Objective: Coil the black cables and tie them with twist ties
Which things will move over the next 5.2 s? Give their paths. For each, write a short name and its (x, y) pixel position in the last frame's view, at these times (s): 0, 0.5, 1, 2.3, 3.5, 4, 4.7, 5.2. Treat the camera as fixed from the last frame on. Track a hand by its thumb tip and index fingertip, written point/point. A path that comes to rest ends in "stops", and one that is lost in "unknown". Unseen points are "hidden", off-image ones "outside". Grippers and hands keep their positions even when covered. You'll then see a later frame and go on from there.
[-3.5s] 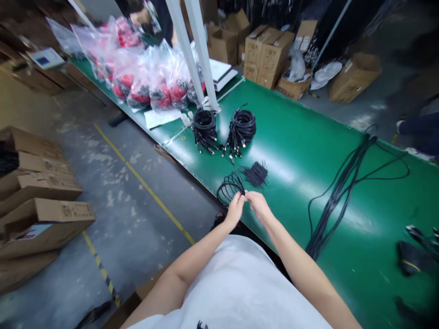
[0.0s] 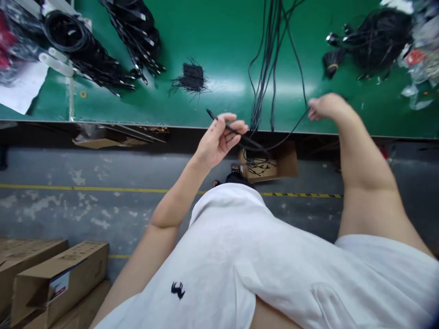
black cable: (261, 148) (225, 128) (209, 164) (210, 184) (169, 174) (200, 174) (216, 168) (196, 168)
left hand: (226, 122)/(235, 131) (182, 156)/(190, 161) (186, 162)/(188, 158) (187, 163)/(195, 164) (156, 160)/(166, 154) (175, 165)/(186, 176) (214, 168)/(219, 177) (167, 157)/(175, 168)
right hand: (310, 93)/(304, 88) (284, 89)/(278, 95) unknown

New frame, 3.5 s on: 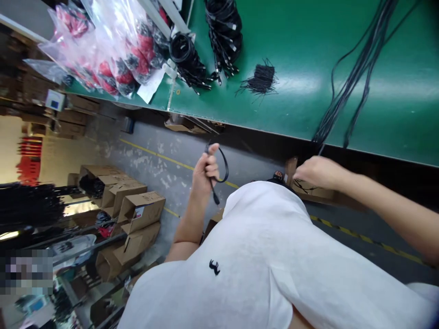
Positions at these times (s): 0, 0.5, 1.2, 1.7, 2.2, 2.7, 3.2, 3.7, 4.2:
black cable: (221, 166) (245, 172) (263, 173) (243, 166) (249, 169) (213, 161) (257, 174) (226, 169) (231, 165)
left hand: (214, 152)/(222, 149) (228, 160)/(234, 172) (262, 173)/(264, 182) (224, 152)/(228, 164) (257, 176)/(259, 176) (190, 148)/(195, 138) (251, 181)/(256, 189) (205, 155)/(212, 146) (248, 168)/(251, 172)

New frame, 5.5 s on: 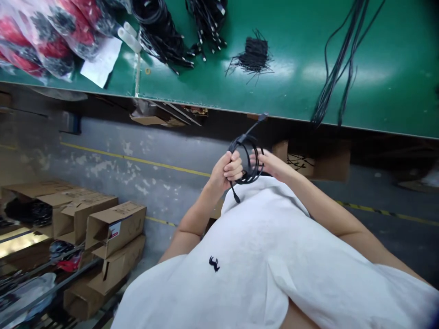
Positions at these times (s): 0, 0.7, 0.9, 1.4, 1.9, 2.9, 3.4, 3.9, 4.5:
black cable: (247, 159) (221, 118) (226, 125) (240, 93) (238, 89) (234, 139) (240, 127) (237, 113) (236, 111)
black twist tie: hidden hidden (263, 86) (252, 127) (242, 119) hidden hidden hidden hidden
left hand: (229, 148)/(229, 161) (214, 130)/(217, 142) (220, 135)/(221, 148) (237, 109)/(249, 121) (243, 117)/(240, 120) (245, 128)/(247, 135) (244, 124)/(249, 121) (242, 113)/(242, 110) (243, 113)/(238, 113)
right hand: (257, 154)/(255, 152) (272, 88)/(269, 91) (264, 84)/(264, 86) (256, 123)/(259, 128) (243, 116)/(247, 121) (246, 135)/(243, 137) (248, 119)/(251, 123) (242, 108)/(245, 111) (243, 109)/(246, 113)

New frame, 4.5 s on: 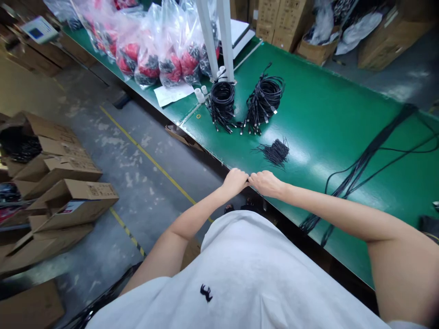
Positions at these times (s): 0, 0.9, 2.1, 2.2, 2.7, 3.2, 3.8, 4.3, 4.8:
black cable: (247, 186) (266, 165) (268, 87) (269, 88) (268, 79) (268, 79) (268, 79) hidden hidden
black cable: hidden hidden hidden hidden hidden (324, 196) (352, 246) (311, 265) (218, 225)
left hand: (252, 183)/(249, 179) (273, 173)/(275, 172) (239, 172)/(240, 175) (242, 170)/(243, 174) (245, 175)/(244, 178) (268, 218)/(266, 216) (301, 279)/(310, 264) (226, 225)/(223, 228) (215, 221)/(218, 228)
right hand: (254, 181)/(255, 183) (272, 172)/(270, 174) (264, 99)/(266, 101) (258, 104)/(260, 106) (278, 175)/(275, 177) (293, 230)/(295, 232) (347, 267)/(331, 266) unknown

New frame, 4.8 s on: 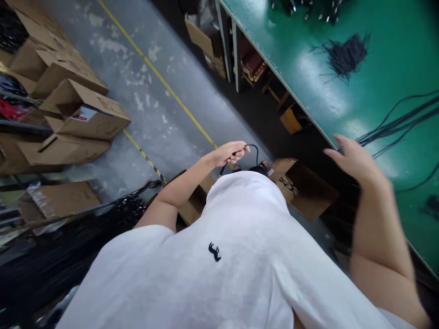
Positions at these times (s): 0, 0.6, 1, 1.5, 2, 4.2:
black cable: (251, 148) (264, 157) (273, 159) (262, 160) (269, 156) (255, 116)
left hand: (249, 143)/(250, 152) (258, 155)/(259, 159) (262, 141)/(263, 158) (271, 142)/(270, 149) (265, 127)/(272, 145) (246, 96)/(260, 92)
right hand: (301, 145)/(307, 131) (276, 172)/(271, 171) (308, 153)/(297, 152) (289, 190)/(280, 187) (316, 146)/(304, 150) (330, 181)/(322, 178)

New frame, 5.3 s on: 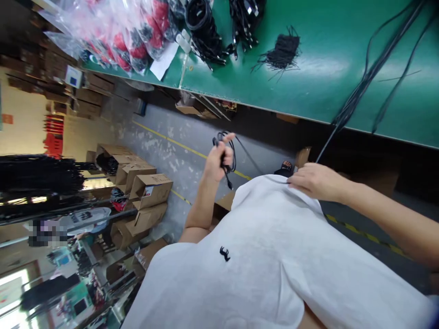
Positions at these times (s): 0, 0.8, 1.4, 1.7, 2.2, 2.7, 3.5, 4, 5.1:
black cable: (227, 154) (228, 151) (254, 166) (237, 161) (262, 163) (260, 183) (268, 159) (240, 155) (244, 134)
black twist tie: hidden hidden hidden hidden hidden hidden hidden (309, 75) (251, 137)
left hand: (225, 140)/(234, 136) (232, 143)/(238, 138) (232, 151)/(246, 155) (214, 143)/(222, 135) (277, 173)/(279, 178) (262, 168)/(275, 187) (266, 160)/(267, 174) (244, 149)/(249, 159) (249, 136)/(253, 142)
right hand: (292, 179)/(295, 181) (304, 181)/(306, 183) (329, 136)/(327, 144) (335, 153)/(331, 154) (278, 172)/(284, 171) (266, 171)/(267, 173) (275, 159)/(261, 152) (313, 71)/(311, 75) (254, 137)/(256, 143)

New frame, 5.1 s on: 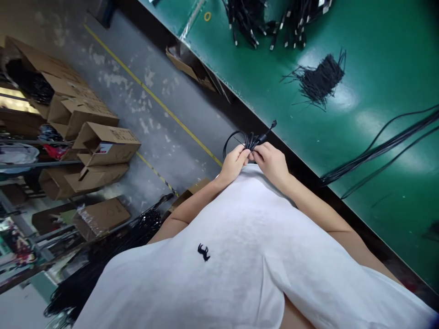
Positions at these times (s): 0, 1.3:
black cable: (246, 143) (243, 157)
left hand: (249, 149)/(251, 156) (253, 144)/(259, 140)
right hand: (254, 152)/(253, 157) (253, 143)/(256, 144)

